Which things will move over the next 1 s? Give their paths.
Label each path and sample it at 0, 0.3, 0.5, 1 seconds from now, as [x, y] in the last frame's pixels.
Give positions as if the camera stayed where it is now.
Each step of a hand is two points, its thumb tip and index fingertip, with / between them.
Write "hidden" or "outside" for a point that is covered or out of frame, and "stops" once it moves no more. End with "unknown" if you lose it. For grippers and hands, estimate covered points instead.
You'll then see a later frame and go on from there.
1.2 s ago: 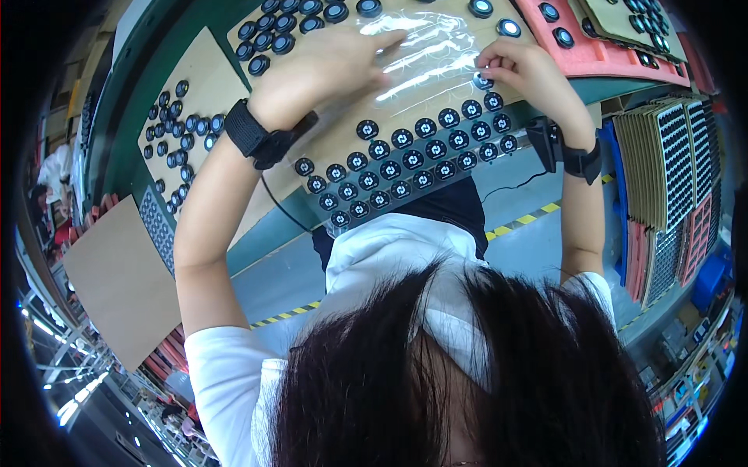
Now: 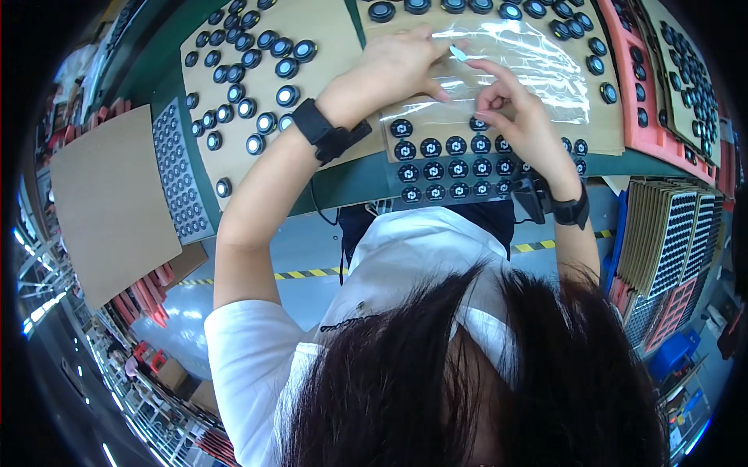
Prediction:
round black sticker with white logo: [479, 123] [520, 117] [508, 109] [507, 77]
round black plastic cap: [304, 50] [304, 50] [314, 47] [363, 36]
left hand: [442, 95]/[456, 50] [423, 83]/[423, 35] [331, 44]/[299, 37] [367, 60]/[364, 10]
right hand: [483, 118]/[471, 63] [526, 112]/[541, 41] [520, 111]/[541, 40] [514, 63]/[553, 0]

